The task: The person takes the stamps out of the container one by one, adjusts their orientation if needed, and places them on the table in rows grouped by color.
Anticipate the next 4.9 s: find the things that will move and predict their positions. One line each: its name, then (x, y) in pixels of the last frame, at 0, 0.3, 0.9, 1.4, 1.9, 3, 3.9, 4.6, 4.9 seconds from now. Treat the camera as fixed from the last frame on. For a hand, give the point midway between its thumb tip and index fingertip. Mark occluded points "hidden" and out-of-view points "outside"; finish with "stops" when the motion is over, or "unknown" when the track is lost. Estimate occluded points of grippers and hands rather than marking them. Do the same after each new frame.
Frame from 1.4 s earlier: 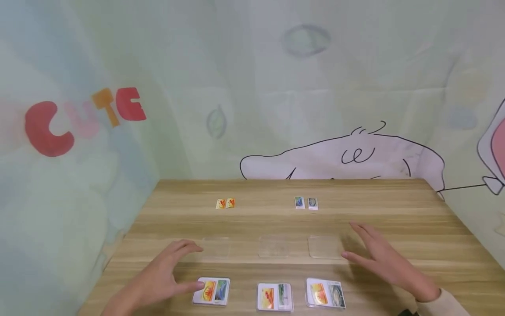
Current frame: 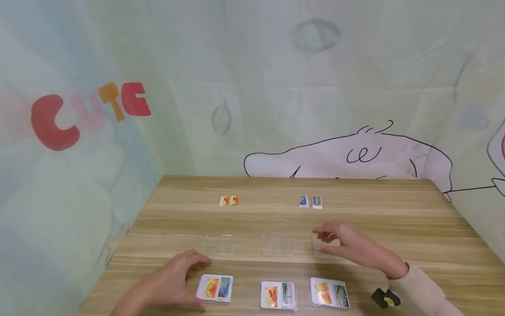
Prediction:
right hand: (304, 238) (296, 238) (280, 241) (268, 244) (256, 247) (237, 257) (226, 264) (219, 268) (218, 270)

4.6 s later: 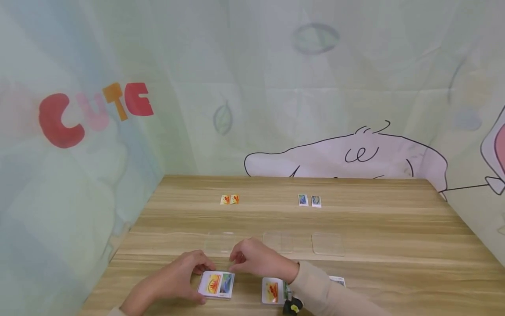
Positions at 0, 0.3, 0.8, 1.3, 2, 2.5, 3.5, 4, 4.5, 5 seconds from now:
right hand: (221, 264) (220, 266) (218, 270) stops

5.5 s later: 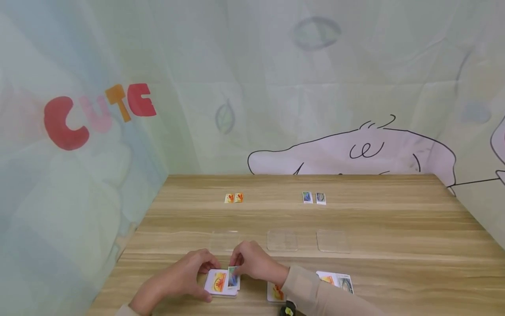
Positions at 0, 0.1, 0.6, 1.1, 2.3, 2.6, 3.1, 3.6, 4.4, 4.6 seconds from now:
blue-green landscape stamp: (234, 278) (234, 278) (234, 278) (234, 277) (244, 262) (248, 259) (258, 254) (264, 250) (275, 246) (279, 244)
right hand: (223, 269) (223, 268) (223, 265) (224, 263) (235, 249) (239, 246) (247, 241) (254, 238) (265, 234) (269, 233)

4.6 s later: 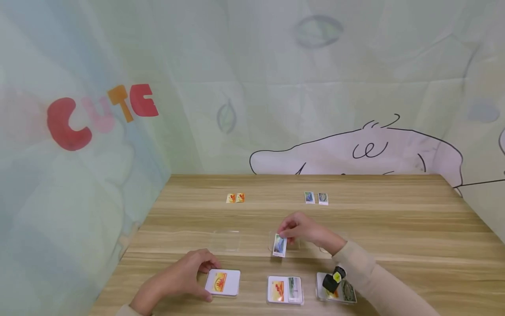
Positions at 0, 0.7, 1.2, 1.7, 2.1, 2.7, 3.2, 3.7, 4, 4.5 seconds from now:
blue-green landscape stamp: (279, 245) (289, 239) (297, 237) (304, 234) (307, 232) (311, 228) (313, 227) (318, 223) (322, 222) (327, 219)
right hand: (270, 234) (280, 228) (287, 226) (292, 223) (296, 220) (300, 218) (302, 217) (307, 213) (311, 212) (315, 210)

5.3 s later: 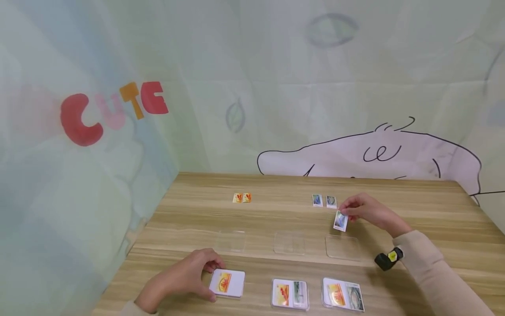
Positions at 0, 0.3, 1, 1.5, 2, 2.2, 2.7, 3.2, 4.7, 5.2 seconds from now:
blue-green landscape stamp: (341, 220) (341, 219) (344, 216) (346, 215) (347, 212) (347, 211) (347, 209) (346, 207) (346, 204) (344, 203)
right hand: (329, 211) (330, 209) (332, 207) (334, 205) (336, 203) (336, 203) (337, 200) (336, 199) (333, 196) (331, 196)

